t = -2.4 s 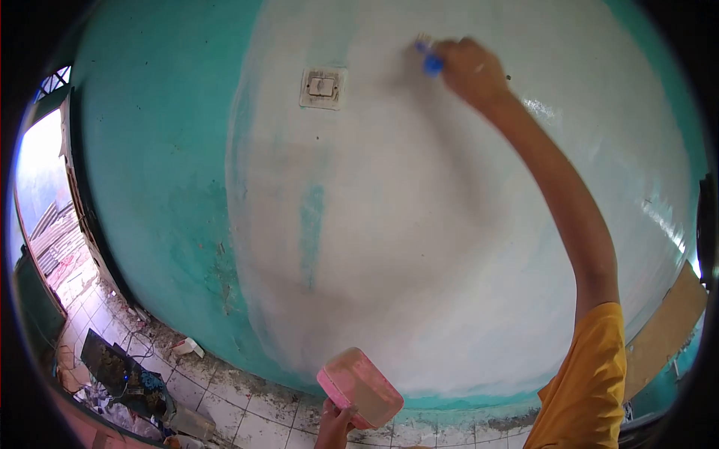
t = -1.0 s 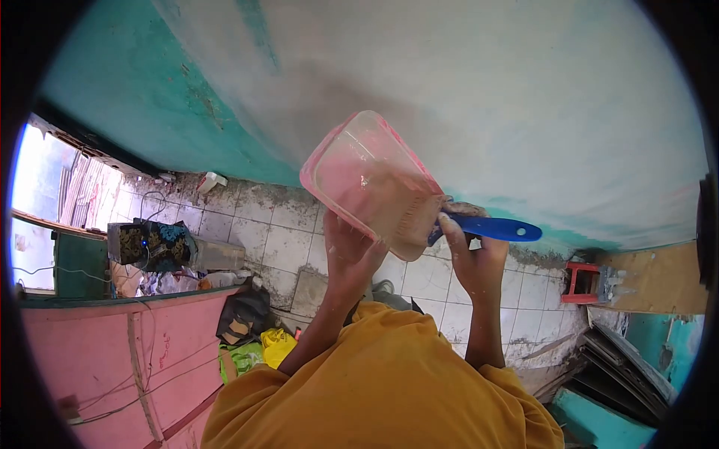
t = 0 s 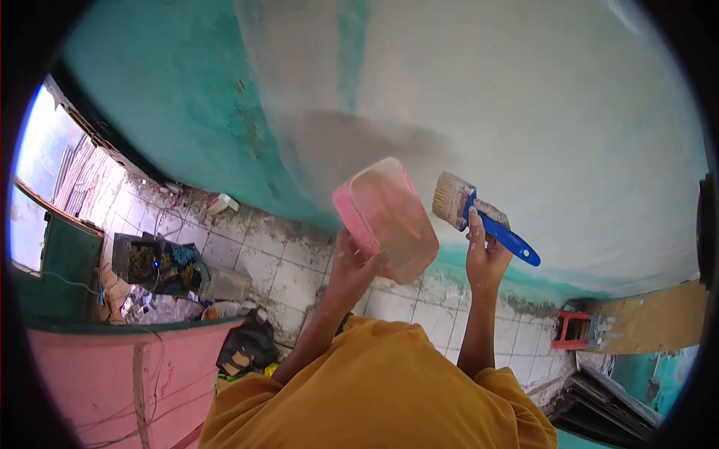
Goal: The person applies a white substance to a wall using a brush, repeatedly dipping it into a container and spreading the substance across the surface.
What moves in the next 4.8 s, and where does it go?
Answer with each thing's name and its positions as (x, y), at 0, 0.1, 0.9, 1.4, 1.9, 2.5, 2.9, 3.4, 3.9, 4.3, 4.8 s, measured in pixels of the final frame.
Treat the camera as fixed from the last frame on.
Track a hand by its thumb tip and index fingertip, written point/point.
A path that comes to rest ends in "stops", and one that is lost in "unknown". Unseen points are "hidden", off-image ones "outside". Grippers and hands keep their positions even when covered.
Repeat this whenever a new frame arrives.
pink plastic container: (386, 219) (366, 206) (293, 168) (267, 169) (251, 175) (253, 188) (250, 190) (252, 191) (260, 187) (256, 180) (256, 179)
blue-handled paintbrush: (476, 212) (459, 190) outside (334, 45) (335, 132) (341, 96) (339, 76) (336, 151) outside (323, 72) (315, 39)
left hand: (384, 254)/(361, 222) (360, 238)/(341, 212) (276, 186)/(281, 177) (254, 187)/(259, 181) (237, 191)/(245, 186) (238, 202)/(245, 197) (236, 207)/(243, 201) (237, 206)/(246, 201) (246, 205)/(253, 199) (243, 198)/(249, 191) (243, 195)/(248, 189)
right hand: (470, 215)/(473, 209) (464, 191)/(465, 185) outside (342, 53)/(337, 37) (342, 142)/(329, 125) (349, 109)/(334, 92) (348, 83)/(341, 68) (344, 160)/(332, 145) outside (336, 82)/(318, 63) (331, 48)/(301, 30)

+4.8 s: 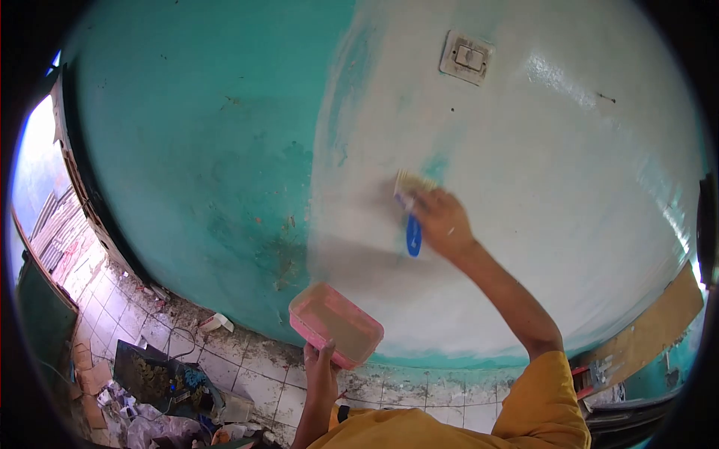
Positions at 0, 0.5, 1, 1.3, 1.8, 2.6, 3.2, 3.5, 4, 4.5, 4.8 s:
pink plastic container: (336, 326) (331, 325) (325, 324) (329, 327) (329, 333) (320, 350) (351, 354) (386, 380) (371, 396) (316, 346) (293, 327)
blue-handled paintbrush: (412, 207) (434, 106) (413, 199) (426, 194) (412, 244) (380, 329) (428, 363) (440, 396) (444, 406) (388, 353) (365, 333)
left hand: (331, 342)/(321, 333) (325, 344)/(317, 335) (319, 343)/(313, 334) (323, 344)/(316, 334) (322, 350)/(317, 341) (316, 366)/(308, 359) (358, 377)/(340, 362) (394, 410)/(368, 383) (380, 421)/(359, 404) (318, 370)/(301, 351) (295, 347)/(282, 328)
right hand: (422, 216)/(404, 197) (446, 113)/(429, 92) (420, 209)/(416, 192) (435, 204)/(425, 188) (417, 250)/(409, 234) (376, 330)/(378, 319) (421, 369)/(424, 357) (427, 400)/(431, 390) (442, 402)/(442, 401) (384, 350)/(384, 343) (360, 334)/(362, 326)

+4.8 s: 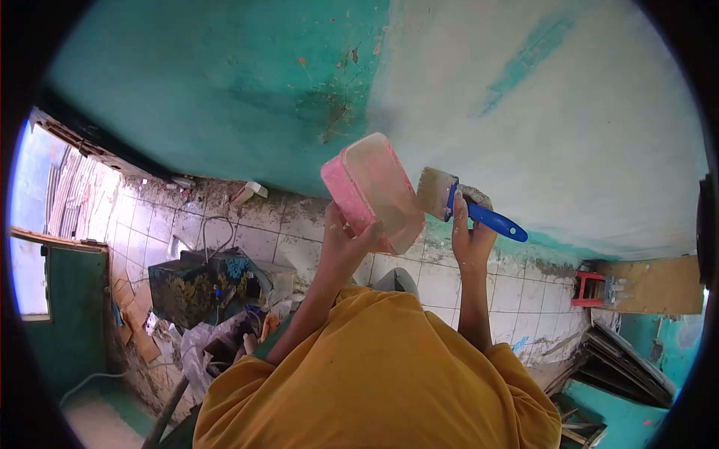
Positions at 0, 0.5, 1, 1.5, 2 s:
pink plastic container: (373, 194) (374, 183) (358, 184) (354, 182) (346, 183)
blue-handled paintbrush: (464, 202) (503, 111) outside hidden (423, 5)
left hand: (379, 223)/(355, 197) (368, 212)/(352, 191) (349, 212)/(338, 191) (343, 211)/(334, 191) (337, 211)/(328, 191)
right hand: (458, 202)/(460, 192) (504, 106)/(502, 101) outside unknown

